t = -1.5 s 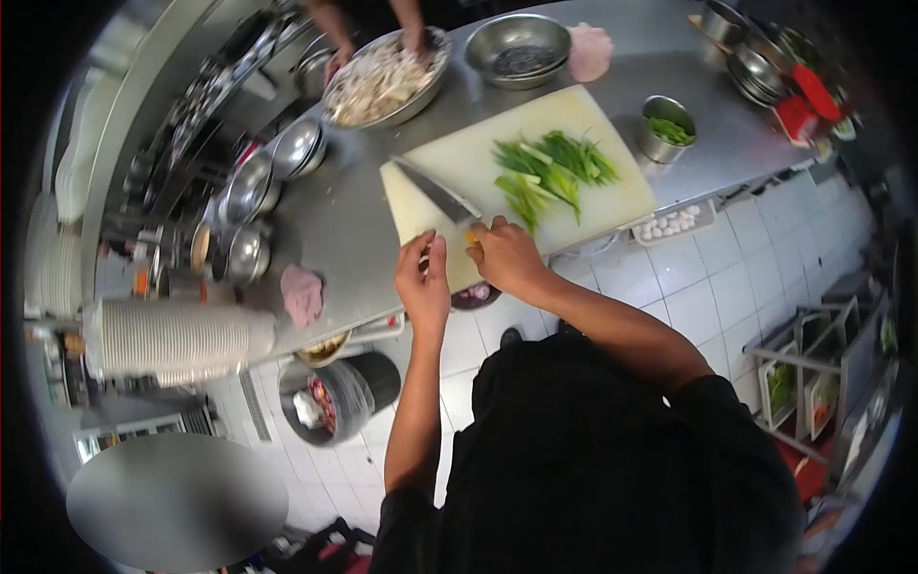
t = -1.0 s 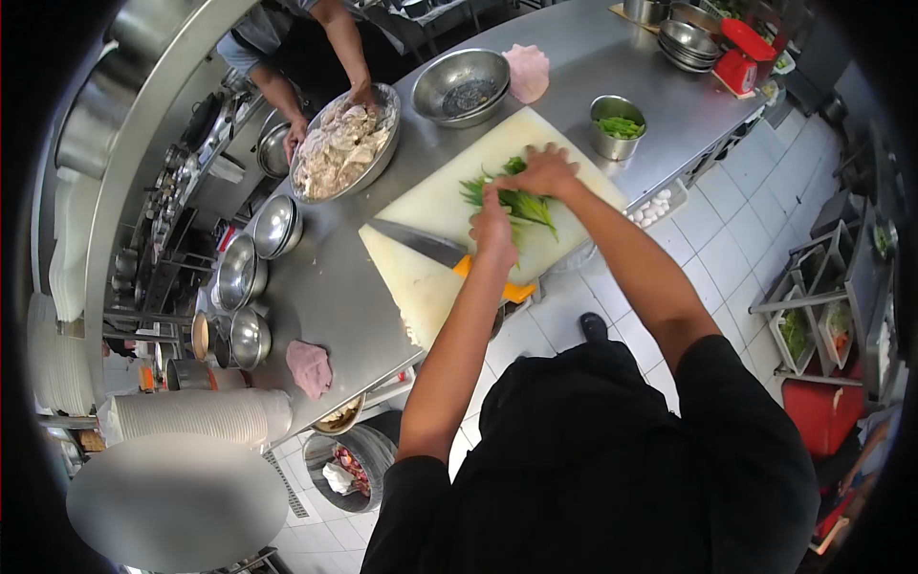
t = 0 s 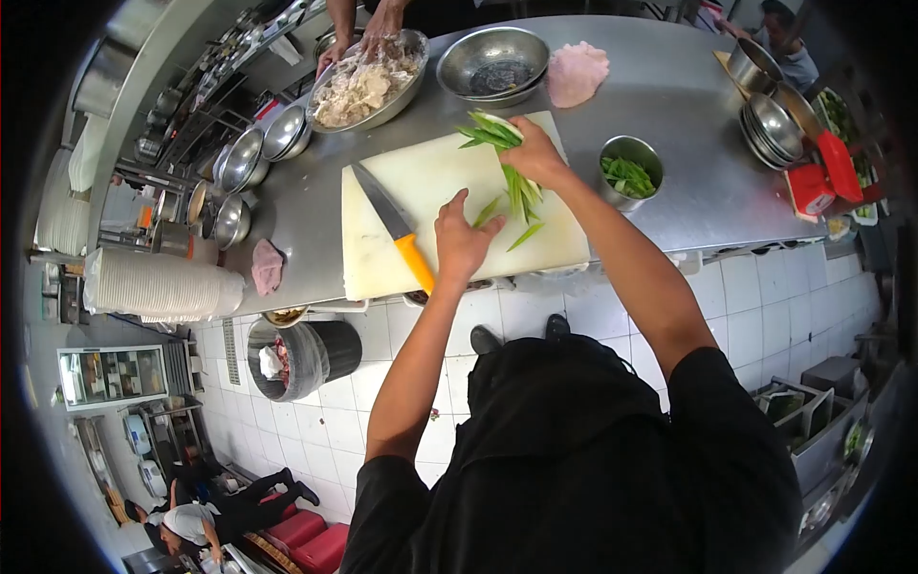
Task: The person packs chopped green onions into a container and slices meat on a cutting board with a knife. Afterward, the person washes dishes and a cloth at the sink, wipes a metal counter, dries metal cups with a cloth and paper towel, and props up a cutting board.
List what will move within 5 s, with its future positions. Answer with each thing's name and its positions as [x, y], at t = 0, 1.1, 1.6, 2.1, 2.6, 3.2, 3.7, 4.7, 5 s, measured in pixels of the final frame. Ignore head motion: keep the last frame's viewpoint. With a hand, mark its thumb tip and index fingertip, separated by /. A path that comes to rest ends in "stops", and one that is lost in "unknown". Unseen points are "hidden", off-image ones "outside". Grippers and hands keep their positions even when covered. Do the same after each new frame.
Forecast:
bunch of chopped green onions: [509, 158] [608, 165] [619, 170] [632, 172] [632, 172] [625, 166] [646, 170] [656, 186] [657, 186]
left hand: [498, 217]/[461, 191] [498, 222]/[498, 219] [515, 217]/[528, 199] [511, 219]/[512, 214] [581, 193]/[581, 187] [576, 197]/[576, 188] [639, 151]/[636, 138] [649, 179]/[665, 172] [648, 187]/[659, 180]
right hand: [502, 155]/[503, 130] [631, 165]/[622, 134] [644, 172]/[633, 152] [600, 236]/[596, 218] [615, 235]/[612, 228] [657, 169]/[654, 166] [669, 170]/[660, 171] [632, 238]/[631, 237] [615, 228]/[616, 228]

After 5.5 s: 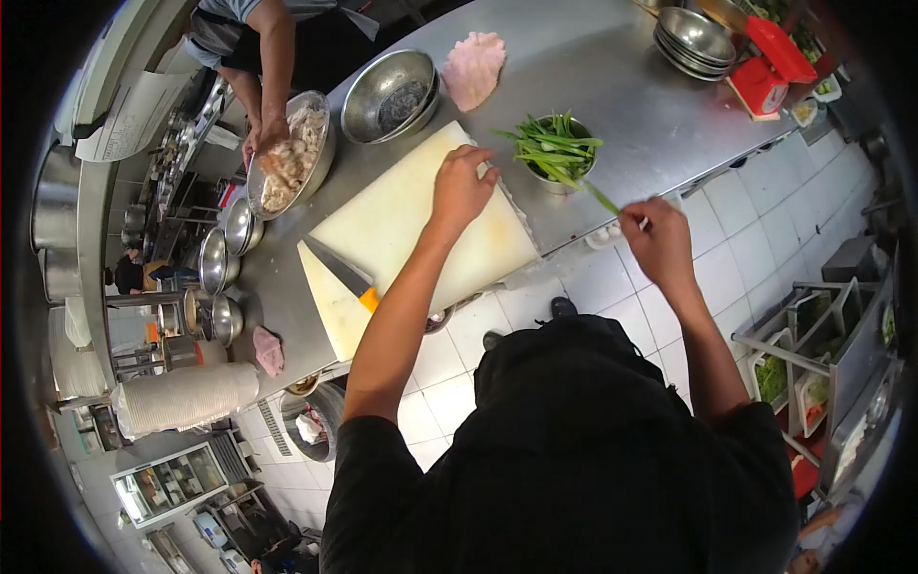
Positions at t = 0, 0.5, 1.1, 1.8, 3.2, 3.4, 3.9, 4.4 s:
bunch of chopped green onions: [554, 148] [554, 146] [566, 146] [564, 140] [872, 239] [886, 222] hidden hidden
steel cup for green onions: [559, 158] [559, 158] [559, 158] [562, 151] [871, 245] [886, 227] hidden hidden
left hand: [493, 172]/[492, 153] [513, 161]/[508, 159] [559, 141]/[550, 147] [568, 171]/[580, 161] [842, 185]/[836, 179] [876, 173]/[872, 164] unknown
right hand: [627, 222]/[627, 219] [596, 152]/[595, 145] [590, 159]/[595, 158] [578, 165]/[586, 161] [879, 260]/[881, 262] [894, 242]/[895, 243] unknown

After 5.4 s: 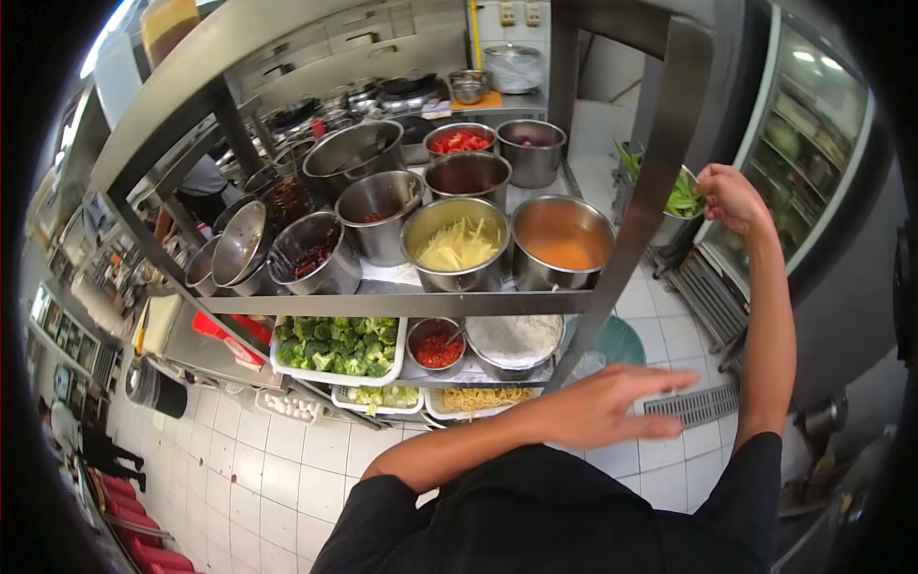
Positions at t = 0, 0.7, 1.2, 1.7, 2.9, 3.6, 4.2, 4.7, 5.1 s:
bunch of chopped green onions: [671, 189] [542, 155] [549, 152] [582, 137] [540, 163] [540, 172] stops
steel cup for green onions: [663, 204] [542, 171] [549, 168] [578, 158] [540, 176] stops
steel cup of red pepper strips: [468, 181] [468, 181] [468, 164] [472, 149] [427, 124] [403, 116] [437, 134] [454, 146] [426, 131]
left hand: [672, 433]/[692, 365] [438, 160]/[426, 151] [427, 146]/[425, 148] [432, 137]/[423, 139] [379, 124]/[372, 129] [350, 119]/[344, 121] [382, 139]/[372, 141] [400, 145]/[390, 146] [370, 135]/[365, 136]
right hand: [698, 186]/[703, 184] [582, 158]/[588, 154] [589, 155]/[597, 150] [624, 146]/[630, 142] [581, 163]/[587, 162] [580, 147]/[588, 148] [540, 187]/[529, 173] [528, 134]/[524, 123] [539, 139]/[540, 123]

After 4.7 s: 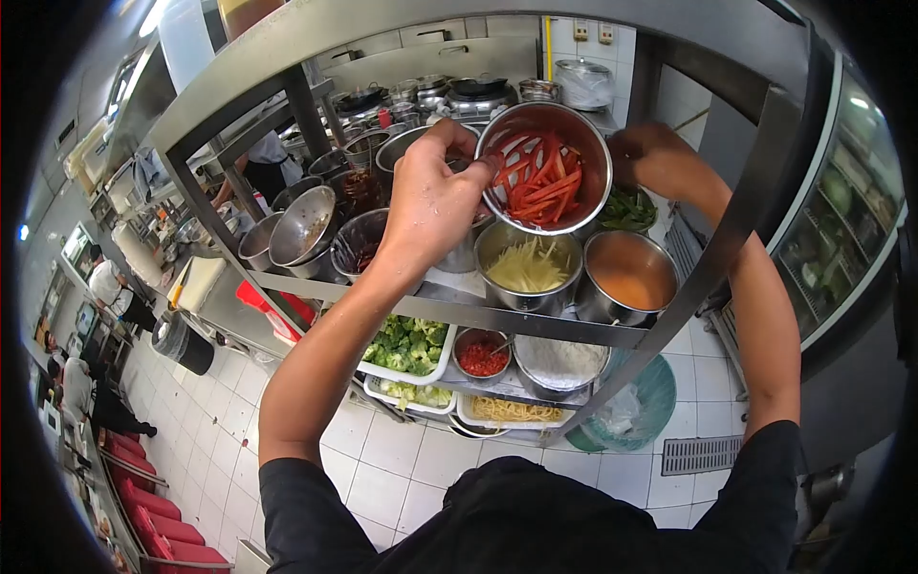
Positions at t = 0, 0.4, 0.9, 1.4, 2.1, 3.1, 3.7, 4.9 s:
steel cup of red pepper strips: [542, 169] [519, 150] [520, 150] [535, 160] [536, 148] [538, 195] stops
left hand: [492, 161]/[480, 159] [463, 145]/[456, 145] [464, 142]/[454, 141] [482, 153]/[468, 151] [495, 135]/[489, 134] [448, 213]/[449, 185] [413, 253]/[426, 229] [268, 368]/[263, 358]
right hand: [611, 167]/[607, 154] [617, 170]/[619, 153] [575, 196]/[572, 173] [590, 201]/[585, 190] [645, 171]/[641, 163] [679, 162]/[670, 151] [768, 231]/[763, 216] [398, 382]/[388, 346]

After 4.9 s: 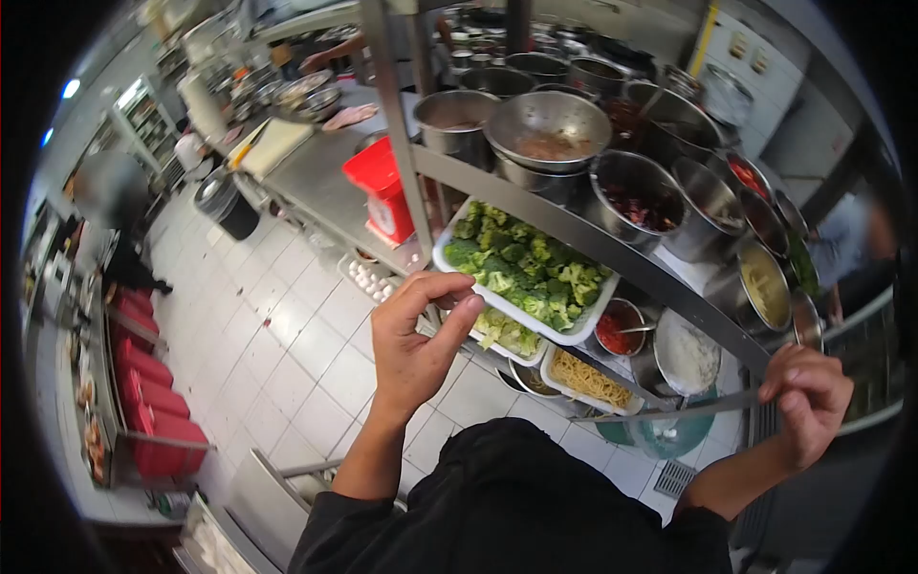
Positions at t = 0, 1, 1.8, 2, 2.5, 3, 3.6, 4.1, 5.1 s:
large knife with yellow handle: [248, 145] [248, 145] [248, 145] [248, 145] [248, 145] [249, 141] [243, 147] [237, 171] [214, 159]
crumpled pink cloth: hidden [232, 135] [232, 135] [232, 135] [232, 135] [232, 135] [236, 133] [223, 140] [176, 179]
left hand: [474, 302]/[472, 286] [205, 297]/[204, 292] [270, 428]/[267, 434] [270, 401]/[267, 400] [187, 238]/[185, 239] [216, 149]/[214, 145] [236, 133]/[238, 128] [221, 133]/[226, 133] [169, 174]/[175, 170]
right hand: [785, 407]/[790, 372] [280, 312]/[288, 309] [220, 208]/[222, 211] [205, 206]/[207, 209] [214, 170]/[219, 171] [233, 150]/[243, 145] [232, 146]/[237, 146] [229, 170]/[228, 174] [206, 159]/[207, 161]

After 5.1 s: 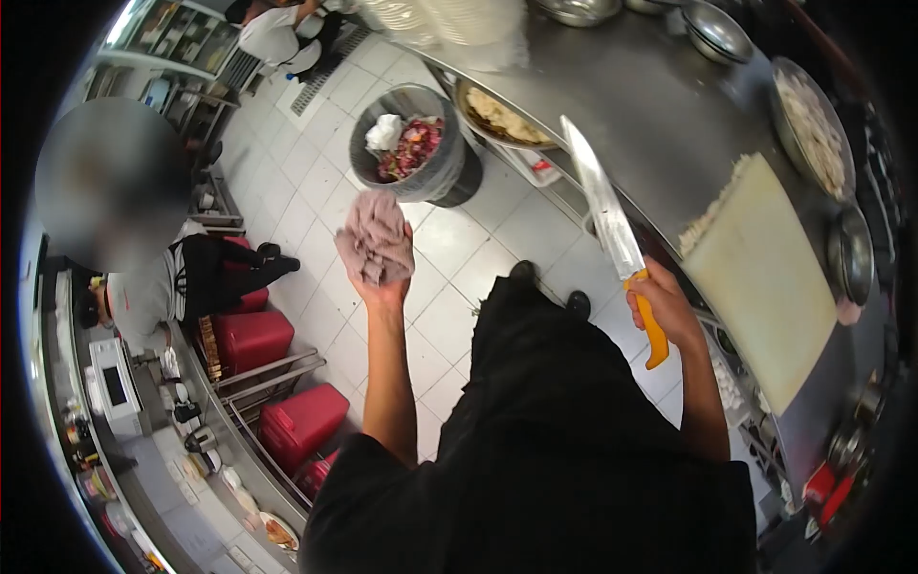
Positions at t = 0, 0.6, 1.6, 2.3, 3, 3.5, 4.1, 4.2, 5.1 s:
large knife with yellow handle: [621, 247] [457, 161] [591, 240] [738, 449] [748, 446] [749, 433] [796, 461] [799, 463] [813, 352]
crumpled pink cloth: [376, 238] [318, 251] [549, 175] [777, 260] [769, 319] [753, 250] [835, 353] [841, 343] [753, 242]
left hand: [344, 237]/[362, 208] [293, 248]/[307, 227] [553, 157]/[564, 155] [770, 254]/[792, 246] [748, 328]/[766, 334] [746, 244]/[772, 249] [827, 351]/[838, 360] [831, 345]/[842, 353] [738, 265]/[764, 255]
right hand: [632, 282]/[631, 284] [461, 176]/[457, 168] [603, 306]/[599, 256] [682, 490]/[712, 477] [690, 476]/[719, 467] [691, 461]/[718, 454] [761, 482]/[779, 478] [764, 483]/[782, 479] [792, 401]/[809, 380]

